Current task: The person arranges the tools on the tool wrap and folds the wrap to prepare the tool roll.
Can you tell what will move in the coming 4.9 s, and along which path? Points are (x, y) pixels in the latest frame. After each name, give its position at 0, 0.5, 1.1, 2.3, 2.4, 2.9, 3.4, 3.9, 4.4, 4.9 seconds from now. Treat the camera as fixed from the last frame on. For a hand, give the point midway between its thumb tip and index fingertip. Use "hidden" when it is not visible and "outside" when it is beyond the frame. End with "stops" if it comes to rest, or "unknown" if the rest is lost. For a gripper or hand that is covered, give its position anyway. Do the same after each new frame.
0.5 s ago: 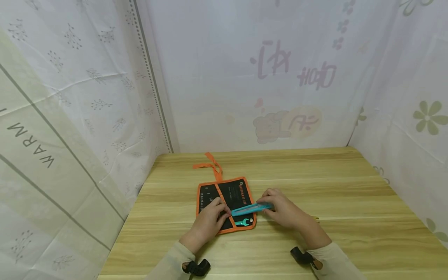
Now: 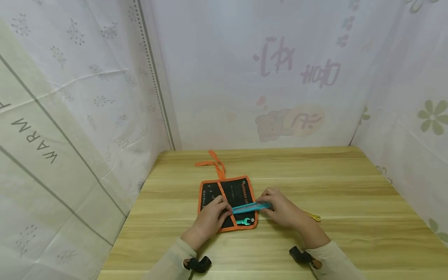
blue utility knife: (251, 208) (248, 208) (248, 209) (244, 208) (243, 207) (240, 208) (237, 209) stops
right hand: (253, 207) (248, 209) (250, 208) (249, 207) (249, 207) (244, 208) (240, 209) (235, 210) stops

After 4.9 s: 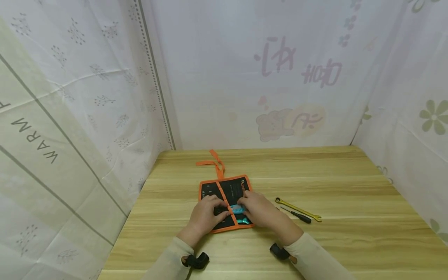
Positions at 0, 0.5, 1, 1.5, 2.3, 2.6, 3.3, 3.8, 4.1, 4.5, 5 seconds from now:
left hand: (223, 212) (222, 209) (221, 206) stops
right hand: (235, 210) (237, 211) (244, 209) (270, 200) (295, 200) (300, 206) (301, 211) (301, 210) (300, 208) stops

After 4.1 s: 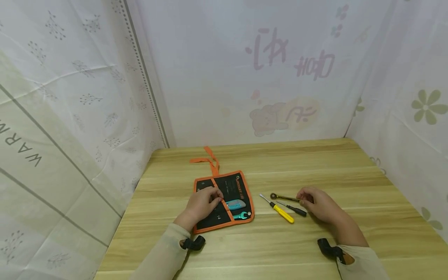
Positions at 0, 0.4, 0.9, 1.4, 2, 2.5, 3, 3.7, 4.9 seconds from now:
gold combination wrench: (291, 199) (291, 197) (291, 200) (288, 200) (281, 197) (272, 195) (263, 193) (252, 193) (240, 197)
right hand: (295, 202) (294, 198) (292, 201) (291, 199) (285, 195) (276, 193) (268, 192) (257, 190) (243, 194)

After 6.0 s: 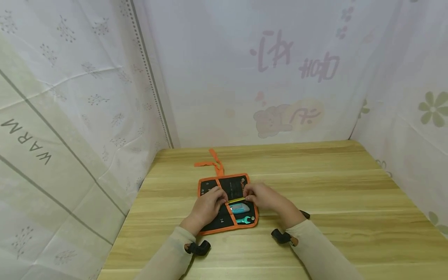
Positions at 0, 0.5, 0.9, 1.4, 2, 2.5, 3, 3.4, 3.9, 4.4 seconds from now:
right hand: (239, 199) (239, 201) (247, 201) (251, 201) (248, 201) (244, 201) (239, 202) (235, 202) stops

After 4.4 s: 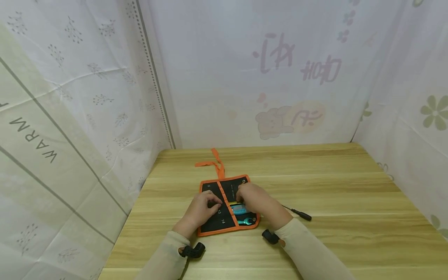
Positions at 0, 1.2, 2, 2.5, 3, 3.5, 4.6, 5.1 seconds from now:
left hand: (216, 206) (216, 206) (220, 197) stops
right hand: (236, 205) (241, 202) (261, 200) (277, 198) (289, 202) (298, 206) (298, 215) (298, 217)

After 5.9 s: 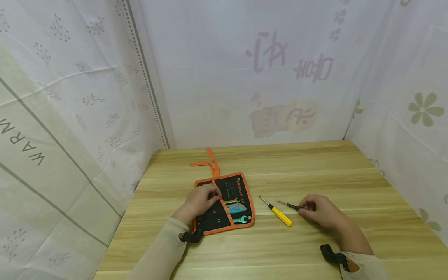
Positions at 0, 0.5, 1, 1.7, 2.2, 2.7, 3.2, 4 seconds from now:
small black screwdriver: (293, 207) (293, 204) (292, 202) (284, 198) (275, 192) (263, 190) (253, 187) (245, 188)
right hand: (294, 212) (293, 208) (292, 208) (283, 203) (274, 196) (263, 193) (254, 189) (244, 190)

